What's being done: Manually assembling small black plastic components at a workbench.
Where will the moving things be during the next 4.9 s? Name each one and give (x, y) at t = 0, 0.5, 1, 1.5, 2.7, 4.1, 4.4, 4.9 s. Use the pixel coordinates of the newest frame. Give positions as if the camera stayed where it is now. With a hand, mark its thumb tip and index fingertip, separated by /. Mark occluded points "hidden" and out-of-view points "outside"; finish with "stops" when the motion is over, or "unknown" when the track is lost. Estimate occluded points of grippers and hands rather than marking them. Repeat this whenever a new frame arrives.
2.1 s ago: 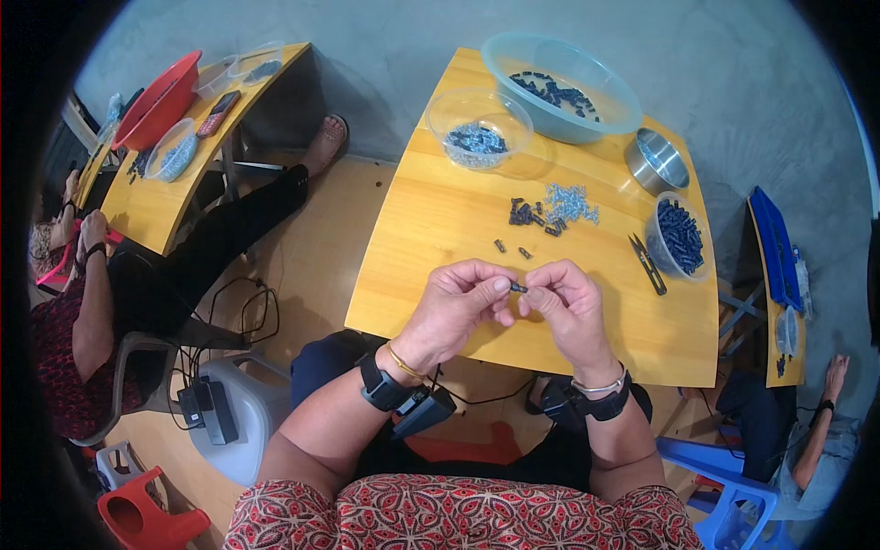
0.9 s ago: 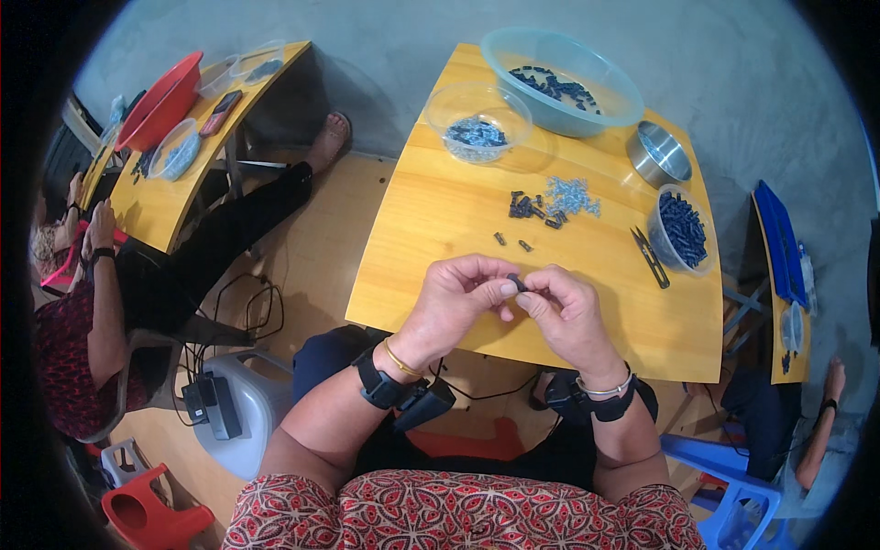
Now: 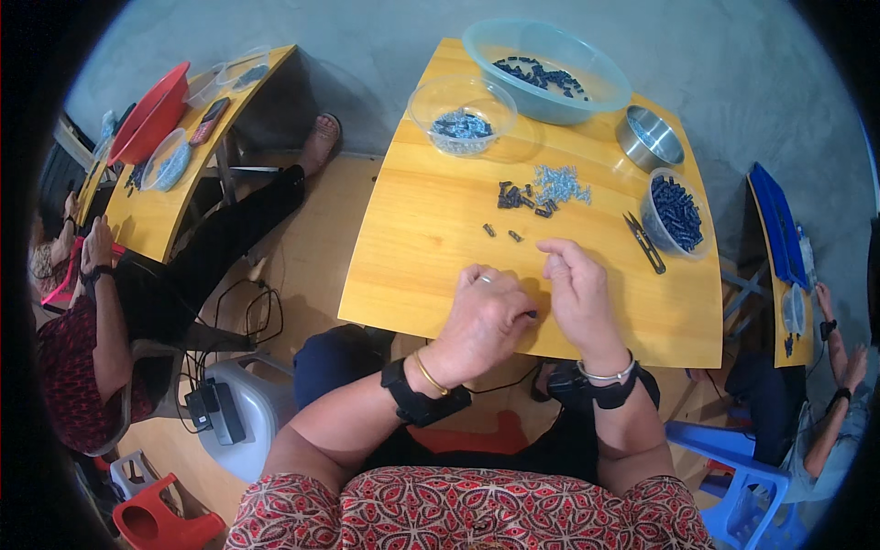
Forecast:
black plastic connector assembly: (529, 315) hidden hidden hidden (519, 260) hidden hidden hidden
left hand: (524, 318)/(525, 315) (516, 325)/(518, 325) (520, 327)/(518, 329) (516, 327)/(515, 330) (499, 270)/(509, 266) (476, 252)/(486, 248) stops
right hand: (551, 266)/(541, 257) (537, 281)/(527, 268) (538, 284)/(535, 287) (533, 285)/(534, 287) (532, 272)/(535, 269) (633, 209)/(633, 203) (558, 217)/(559, 212) (537, 230)/(540, 222)

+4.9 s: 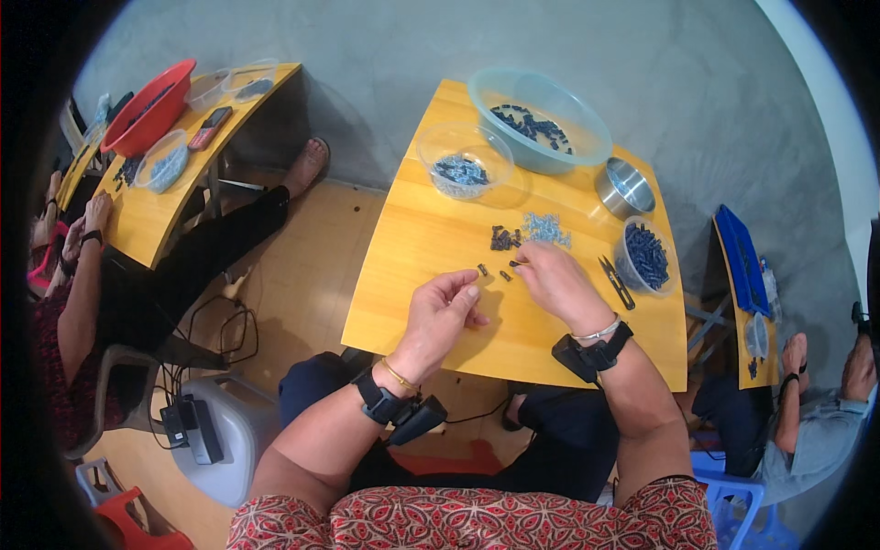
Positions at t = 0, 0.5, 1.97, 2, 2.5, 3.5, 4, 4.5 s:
black plastic housing: hidden hidden hidden hidden (473, 283) (487, 298) (489, 302) (492, 305)
left hand: (473, 290)/(476, 279) (481, 300)/(487, 303) (477, 288)/(484, 286) (478, 288)/(485, 286) (474, 288)/(482, 289) (487, 312)/(491, 299) stops
right hand: (523, 270)/(526, 264) (499, 313)/(498, 302) (535, 255)/(536, 253) (539, 256)/(539, 254) (541, 298)/(544, 298) (520, 300)/(518, 292) (526, 292)/(524, 287) (515, 301)/(514, 296)

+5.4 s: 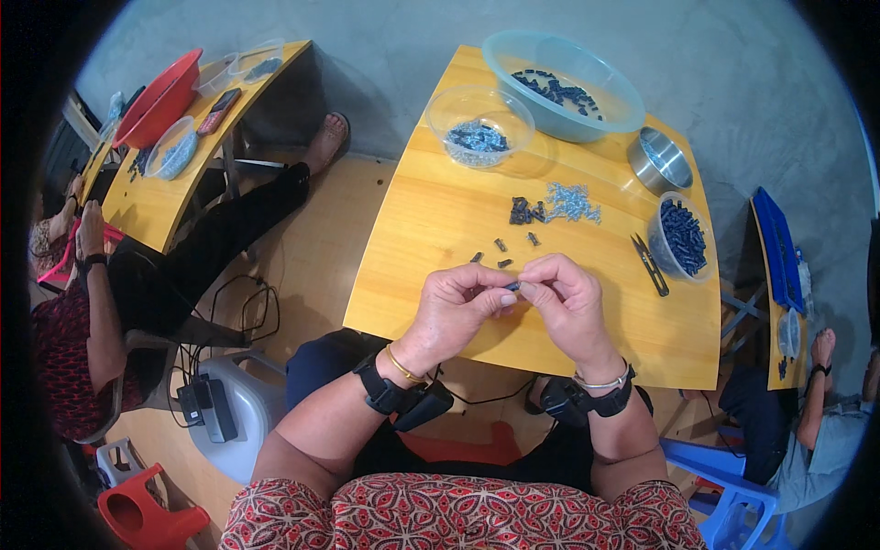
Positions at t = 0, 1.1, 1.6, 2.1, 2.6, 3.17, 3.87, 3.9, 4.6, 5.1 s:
black plastic housing: (512, 286) (509, 293) (531, 352) (522, 348) (496, 282) (503, 293) (509, 295) (510, 297) (508, 289) (504, 284)
black plastic insert: (500, 245) (500, 245) (500, 245) (514, 262) (530, 283) (524, 294) (521, 293) stops
left hand: (507, 298)/(513, 286) (504, 298)/(507, 296) (524, 351)/(528, 350) (514, 354)/(522, 351) (487, 292)/(498, 284) (495, 301)/(505, 291) (499, 302)/(506, 291) (498, 301)/(506, 290) (498, 295)/(508, 288) (502, 297)/(511, 282)
right hand: (522, 287)/(525, 284) (534, 318)/(519, 296) (556, 262)/(550, 254) (503, 242)/(505, 236) (542, 285)/(542, 279) (534, 297)/(533, 291) (531, 299)/(532, 292) (532, 300)/(533, 294) (527, 297)/(528, 285) (519, 302)/(523, 299)

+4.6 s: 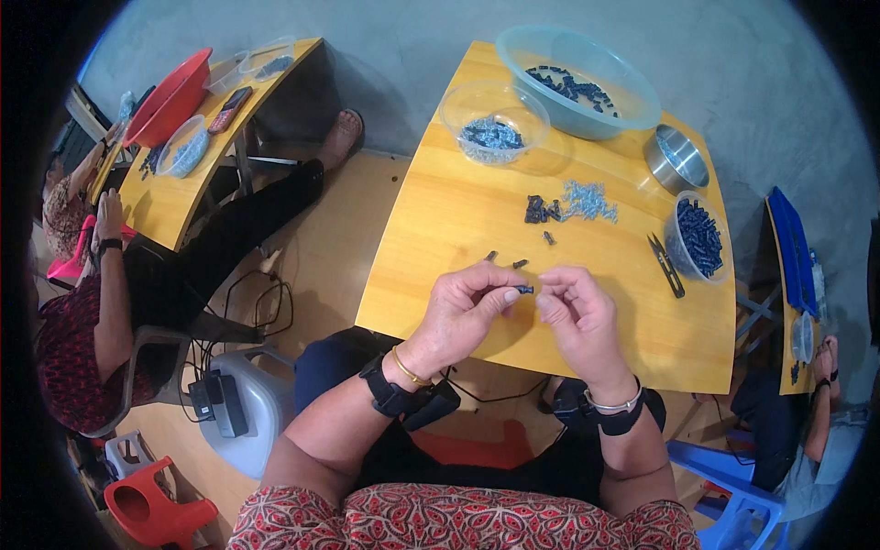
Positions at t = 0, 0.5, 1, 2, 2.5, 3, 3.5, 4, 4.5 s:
black plastic housing: (523, 289) (519, 284) (519, 281) (533, 314) (532, 306) hidden hidden hidden (520, 320)
left hand: (512, 294)/(522, 287) (517, 296)/(525, 282) (506, 287)/(520, 277) (525, 321)/(529, 311) (523, 313)/(527, 308) (514, 313)/(514, 316) (509, 313)/(509, 318) (505, 315)/(504, 322) (509, 322)/(509, 334)
right hand: (541, 297)/(543, 285) (533, 302)/(537, 299) (533, 301)/(535, 300) (543, 326)/(545, 325) (560, 275)/(553, 280) (536, 265)/(530, 259) (534, 268)/(527, 267) (524, 275)/(522, 281) (552, 353)/(560, 332)

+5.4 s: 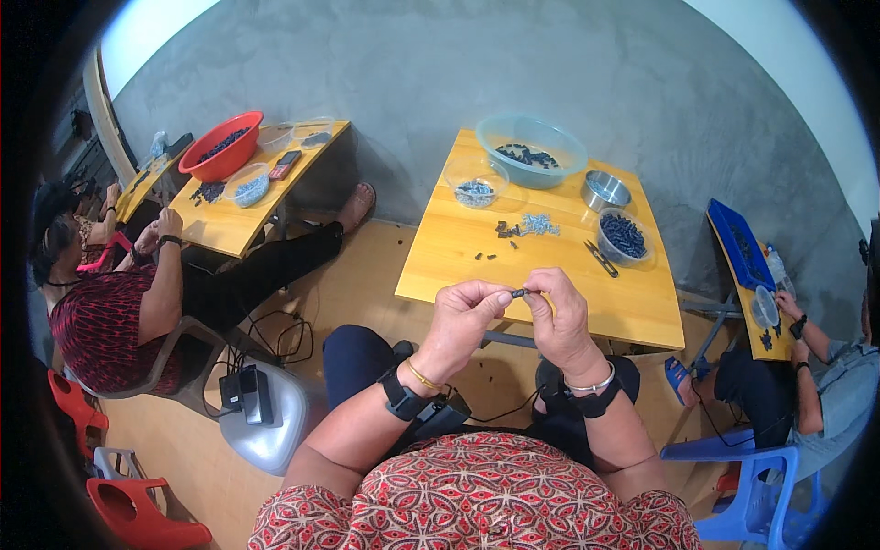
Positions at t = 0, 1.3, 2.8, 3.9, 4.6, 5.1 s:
black plastic housing: hidden hidden hidden (512, 259) (512, 259) (492, 271)
left hand: (507, 297)/(509, 297) (457, 270)/(458, 266) (478, 263)/(484, 257) (473, 275)/(476, 264) (476, 278)/(482, 267) (476, 274)/(485, 273)
right hand: (529, 292)/(530, 283) (528, 248)/(531, 247) (526, 241)/(525, 238) (520, 309)/(516, 302) (524, 255)/(524, 249) (498, 279)/(495, 268)

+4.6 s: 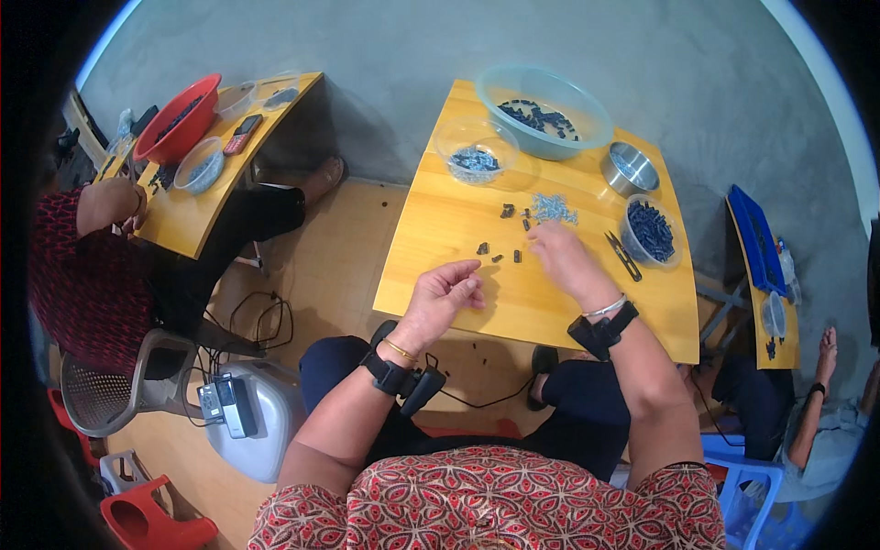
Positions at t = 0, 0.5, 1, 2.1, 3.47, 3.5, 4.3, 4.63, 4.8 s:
black plastic housing: (517, 256) (492, 276) (501, 275) (472, 263) (477, 281) (478, 281) (494, 273) (509, 274) (508, 275)
left hand: (472, 283)/(478, 266) (472, 281)/(482, 275) (503, 283)/(509, 285) (472, 271)/(472, 280) (474, 288)/(474, 294) (474, 289)/(473, 295) (492, 281)/(496, 275) (506, 284)/(513, 277) (508, 287)/(513, 279)
right hand: (531, 249)/(531, 242) (500, 289)/(496, 275) (554, 250)/(550, 238) (500, 227)/(497, 219) (493, 194)/(480, 188) (493, 195)/(481, 190) (507, 276)/(505, 268) (521, 277)/(519, 269) (524, 277)/(521, 270)

